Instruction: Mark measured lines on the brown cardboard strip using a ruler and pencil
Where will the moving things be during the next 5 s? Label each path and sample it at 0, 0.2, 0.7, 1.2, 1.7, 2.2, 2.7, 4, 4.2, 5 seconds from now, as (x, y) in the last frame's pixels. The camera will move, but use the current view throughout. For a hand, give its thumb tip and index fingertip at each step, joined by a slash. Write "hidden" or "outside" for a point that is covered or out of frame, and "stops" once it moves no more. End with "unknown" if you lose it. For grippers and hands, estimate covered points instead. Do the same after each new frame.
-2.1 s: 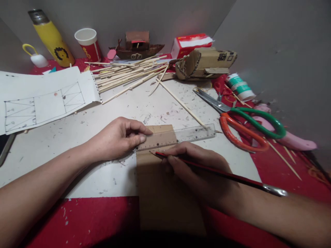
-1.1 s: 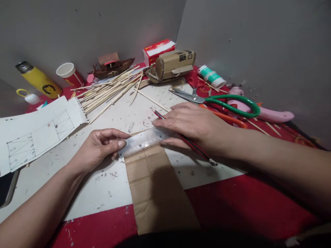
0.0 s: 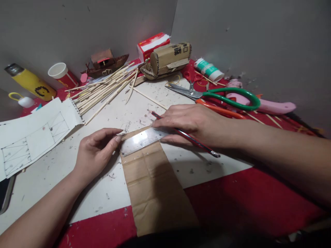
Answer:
red and black pencil: (184, 134) (184, 135) (184, 135) (186, 135) (190, 136) (191, 137) (187, 139) (208, 109) (197, 111) (190, 119)
clear plastic ruler: (154, 135) (156, 136) (154, 138) (155, 139) (156, 139) (155, 139) (155, 141) (148, 126) (149, 123) (134, 131)
left hand: (122, 137)/(121, 133) (125, 142)/(126, 136) (134, 154)/(136, 139) (134, 152)/(136, 142) (132, 150)/(135, 139) (118, 141)/(124, 137) (123, 145)/(131, 140) (114, 134)/(114, 127) (113, 133)/(113, 128) (118, 163)/(112, 143)
right hand: (161, 140)/(152, 133) (161, 139)/(153, 134) (163, 140)/(155, 136) (166, 140)/(158, 138) (168, 139)/(159, 138) (168, 140)/(159, 137) (165, 143)/(155, 139) (178, 109)/(166, 100) (171, 115)/(161, 101) (169, 124)/(157, 111)

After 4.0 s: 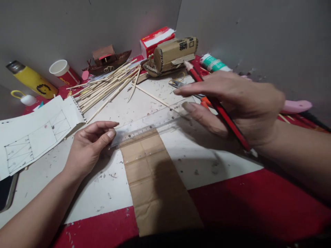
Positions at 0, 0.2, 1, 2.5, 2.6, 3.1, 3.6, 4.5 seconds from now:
red and black pencil: (218, 107) (205, 109) (196, 118) (205, 132) (207, 130) (215, 109) (206, 106) (204, 116)
clear plastic ruler: (151, 125) (152, 122) (136, 130) (139, 104) (141, 102) (159, 99) (164, 105) (150, 93)
left hand: (116, 133)/(116, 126) (115, 132)/(115, 127) (120, 163)/(114, 142) (117, 140)/(115, 127) (117, 139)/(114, 126) (125, 140)/(121, 121) (150, 161)/(124, 124) (130, 150)/(117, 123)
right hand: (185, 107)/(171, 97) (177, 113)/(166, 98) (174, 124)/(161, 109) (162, 133)/(155, 120) (162, 131)/(155, 119) (164, 126)/(161, 111) (163, 122)/(163, 112) (169, 115)/(163, 103)

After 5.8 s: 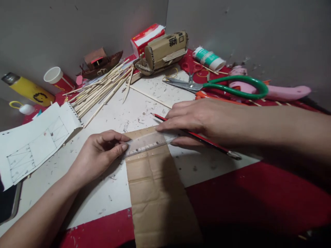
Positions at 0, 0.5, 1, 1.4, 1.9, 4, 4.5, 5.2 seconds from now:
red and black pencil: hidden (197, 140) (199, 141) (201, 142) (210, 137) hidden (223, 167) (226, 170)
clear plastic ruler: (158, 139) (158, 144) (160, 143) (160, 145) (155, 141) (159, 164) stops
left hand: (129, 146)/(130, 144) (132, 147)/(135, 145) (133, 148)/(135, 145) (132, 148)/(136, 146) (129, 147)/(129, 137) (170, 216)/(157, 177) (163, 212)/(157, 175) (161, 211)/(157, 175)

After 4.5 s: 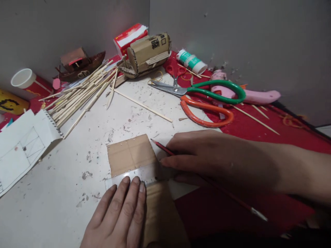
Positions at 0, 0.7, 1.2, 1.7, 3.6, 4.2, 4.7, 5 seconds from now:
red and black pencil: (208, 180) (211, 182) hidden hidden (195, 166) (136, 147) (136, 149) (132, 144)
left hand: (152, 231)/(145, 190) (150, 230)/(144, 190) (156, 233)/(144, 190) (157, 235)/(145, 189) (160, 241)/(145, 193) (158, 238)/(144, 191) stops

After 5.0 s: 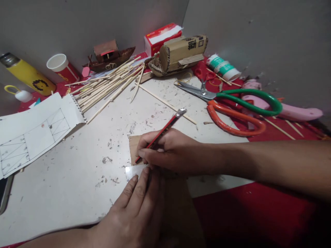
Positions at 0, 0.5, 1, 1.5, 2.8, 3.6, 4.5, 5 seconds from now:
red and black pencil: (161, 135) (149, 131) (157, 132) (165, 131) (196, 129) (220, 126) (283, 152) (281, 159)
clear plastic ruler: (164, 170) (164, 169) (166, 169) (167, 169) (168, 169) (168, 168) (176, 174) (176, 176)
left hand: (174, 227)/(164, 183) (173, 227)/(164, 184) (171, 225)/(163, 183) (175, 228)/(165, 183) (177, 231)/(166, 181) (175, 226)/(165, 180) (176, 230)/(170, 191) (177, 234)/(170, 193)
right hand: (143, 155)/(145, 164) (138, 151)/(139, 163) (144, 152)/(152, 160) (151, 151)/(165, 159) (173, 148)/(196, 156) (188, 146)/(210, 159) (205, 133)/(188, 132) unknown

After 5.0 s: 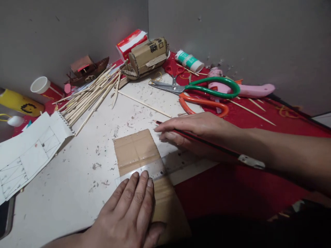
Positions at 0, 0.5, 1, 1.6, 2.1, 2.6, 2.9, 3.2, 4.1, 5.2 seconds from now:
red and black pencil: (220, 139) (220, 146) (213, 132) (166, 136) (156, 140) (154, 139) (150, 138) (156, 134) (171, 126) hidden
clear plastic ruler: (158, 169) (156, 168) (154, 165) (152, 165) (151, 166) (152, 165) (152, 165) (152, 165) (153, 164) (154, 169)
left hand: (161, 220)/(153, 186) (161, 223)/(149, 181) (161, 221)/(151, 176) (163, 222)/(151, 176) (163, 221)/(150, 177) (162, 221)/(150, 177) (162, 219)/(150, 176) (162, 220)/(151, 176) (162, 218)/(151, 176) (167, 232)/(148, 174)

